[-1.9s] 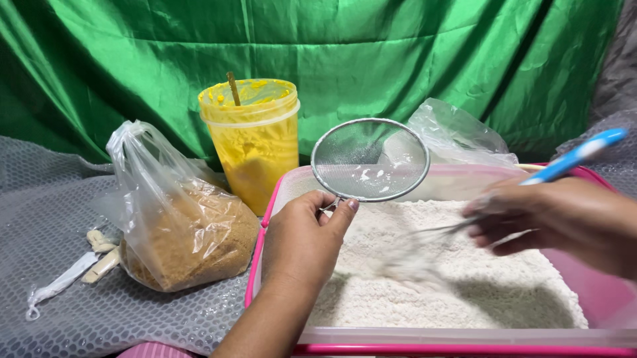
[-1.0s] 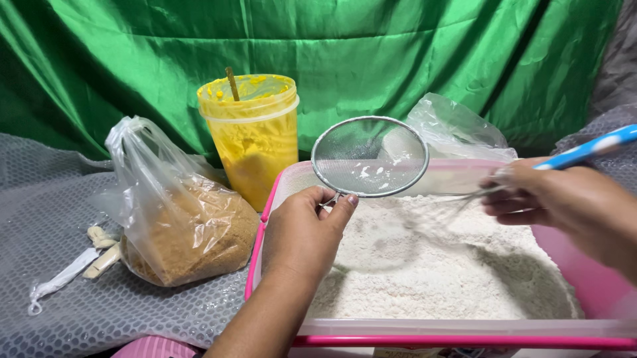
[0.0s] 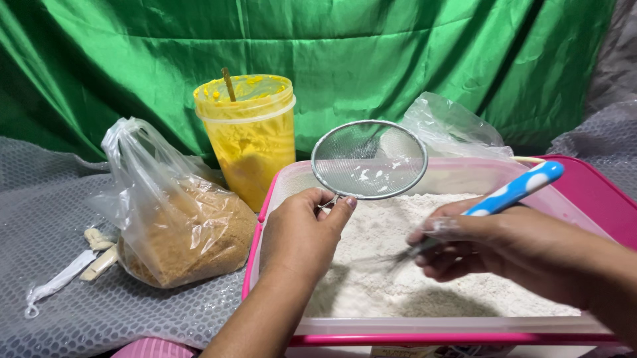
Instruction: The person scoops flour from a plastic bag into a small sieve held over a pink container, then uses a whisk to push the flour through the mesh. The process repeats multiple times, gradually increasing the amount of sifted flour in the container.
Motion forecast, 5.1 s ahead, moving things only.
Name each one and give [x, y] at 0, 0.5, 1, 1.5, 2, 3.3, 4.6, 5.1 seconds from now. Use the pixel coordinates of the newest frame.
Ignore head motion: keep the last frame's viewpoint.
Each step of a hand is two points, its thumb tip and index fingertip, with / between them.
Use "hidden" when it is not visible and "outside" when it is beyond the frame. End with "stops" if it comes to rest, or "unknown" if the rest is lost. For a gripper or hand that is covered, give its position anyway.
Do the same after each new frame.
small metal mesh sieve: [368, 161] [371, 164] [376, 165] [375, 165] [374, 166] [373, 165] [374, 162] [387, 182]
whisk with blue polka-dot handle: [448, 231] [578, 221] [521, 195] [558, 215] [444, 235] [554, 179] [541, 193] [538, 209]
left hand: [353, 202]/[337, 212] [354, 205]/[336, 213] [359, 204]/[341, 212] [357, 204]/[338, 212] [356, 206]/[341, 216] [356, 204]/[337, 210] [356, 202]/[340, 209] [368, 219]/[346, 220]
right hand: [433, 219]/[420, 241] [553, 199]/[551, 221] [510, 187]/[496, 204] [534, 196]/[525, 219] [426, 228]/[409, 246] [542, 156]/[538, 179] [519, 172]/[516, 197] [574, 148]/[570, 158]

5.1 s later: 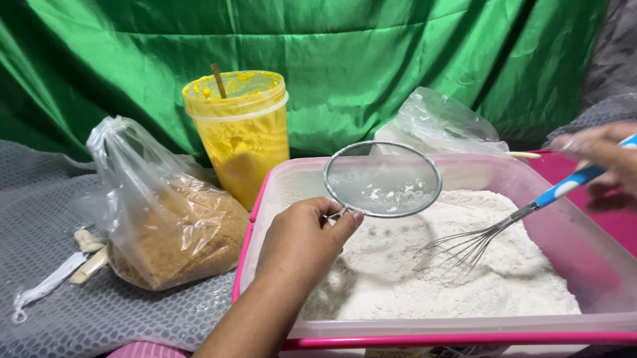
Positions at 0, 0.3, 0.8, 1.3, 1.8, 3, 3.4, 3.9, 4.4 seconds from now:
small metal mesh sieve: [381, 181] [392, 189] stops
whisk with blue polka-dot handle: [532, 207] [543, 229] stops
clear plastic bag of flour: [440, 129] [440, 129] [440, 129] [441, 131] [440, 131] [480, 122] [473, 125] [466, 116] [466, 135]
right hand: [569, 145]/[566, 155] [542, 151]/[527, 143] [501, 143]/[507, 144] [463, 132]/[465, 94] [448, 120]/[429, 91] [494, 65]/[496, 59] [474, 90]/[482, 62] [431, 136]/[436, 128] [404, 158]/[409, 152]

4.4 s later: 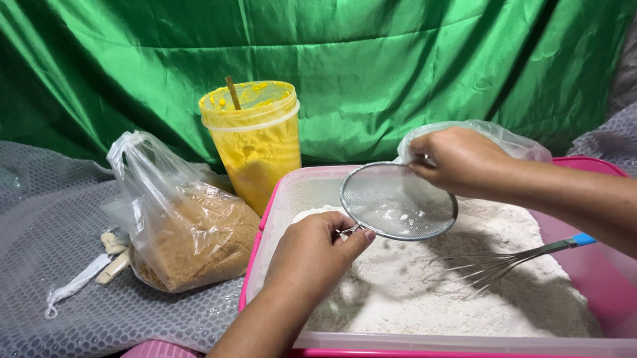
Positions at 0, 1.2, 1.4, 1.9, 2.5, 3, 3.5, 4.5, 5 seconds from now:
small metal mesh sieve: [398, 202] [400, 201] [400, 201] [398, 200] [399, 201] [402, 204] [411, 216] [416, 222] [414, 223]
cream plastic spoon: hidden [553, 175] [561, 170] [497, 146] [490, 153] [511, 156] [542, 149] [465, 192] [464, 174]
left hand: [372, 237]/[354, 236] [372, 238]/[353, 238] [374, 238]/[354, 238] [372, 238]/[354, 236] [372, 238]/[354, 238] [372, 242]/[356, 240] [377, 248]/[362, 248] [380, 249]/[366, 252] [381, 250]/[368, 252]
right hand: [413, 169]/[419, 162] [518, 173]/[518, 174] [526, 165]/[526, 166] [507, 155]/[495, 156] [500, 161]/[491, 161] [544, 147]/[543, 152] [594, 132]/[597, 134] [499, 204]/[516, 187] [502, 195]/[526, 185]

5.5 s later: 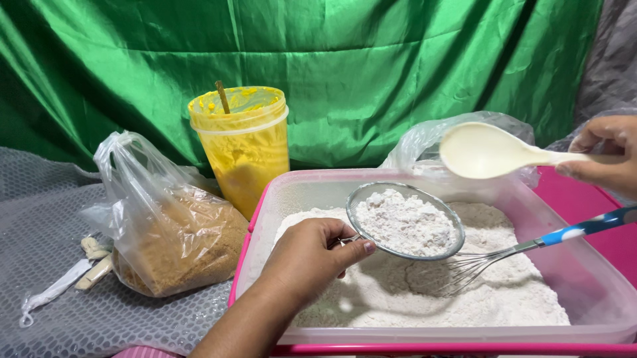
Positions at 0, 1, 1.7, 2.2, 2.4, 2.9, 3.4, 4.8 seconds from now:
whisk with blue polka-dot handle: [530, 245] [530, 245] [524, 245] [519, 223] [512, 217] [488, 193] [546, 150] [501, 152]
cream plastic spoon: [523, 155] hidden [493, 161] [493, 161] [493, 161] [493, 161] [493, 161] hidden
right hand: [562, 173]/[573, 160] [473, 168]/[467, 166] [544, 259]/[538, 248] [538, 230]/[542, 216] [549, 203]/[539, 191] [500, 178]/[494, 184] [552, 113]/[547, 144] [493, 137]/[484, 155]

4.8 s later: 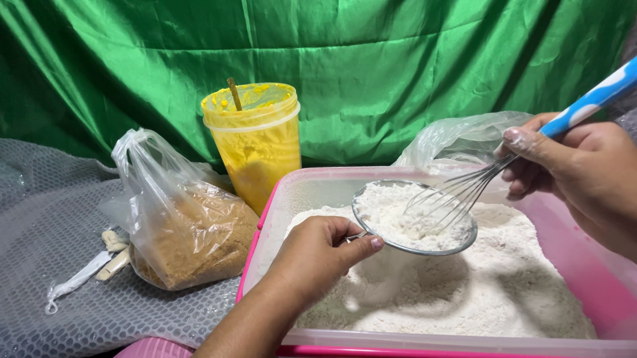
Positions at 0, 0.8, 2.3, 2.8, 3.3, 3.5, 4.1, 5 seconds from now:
whisk with blue polka-dot handle: [523, 149] [526, 142] [505, 157] [519, 148] [539, 142] [515, 145] [512, 149] [518, 147]
right hand: [515, 134]/[504, 153] [524, 129]/[515, 145] [503, 146]/[492, 156] [520, 141]/[509, 157] [528, 125]/[519, 145] [512, 138]/[499, 154] [505, 142]/[491, 156] [507, 136]/[495, 154]

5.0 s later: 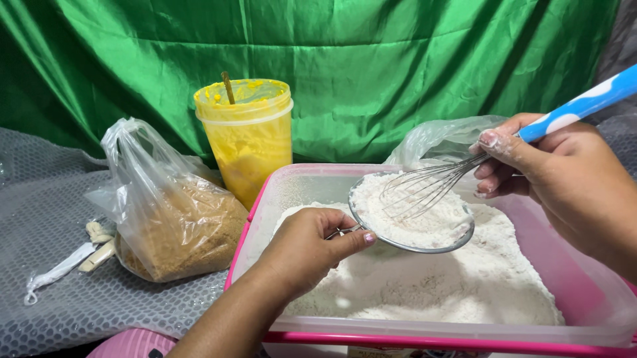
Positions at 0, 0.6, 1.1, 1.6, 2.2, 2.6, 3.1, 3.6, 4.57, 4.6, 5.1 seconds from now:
small metal mesh sieve: [410, 213] [408, 213] [404, 211] [404, 213] [393, 214] [400, 210] [400, 212] [402, 211] [403, 213] [407, 215] [403, 210]
left hand: [370, 239]/[360, 244] [369, 240]/[358, 242] [366, 240]/[358, 245] [365, 241]/[354, 247] [356, 238]/[345, 251] [365, 235]/[354, 246] [364, 239]/[356, 246] [363, 239]/[354, 246] [366, 241]/[358, 252] [368, 241]/[357, 254] [367, 240]/[358, 248]
right hand: [493, 135]/[482, 152] [488, 136]/[477, 154] [484, 136]/[482, 150] [482, 140]/[482, 156] [474, 143]/[473, 157] [476, 138]/[478, 152] stops

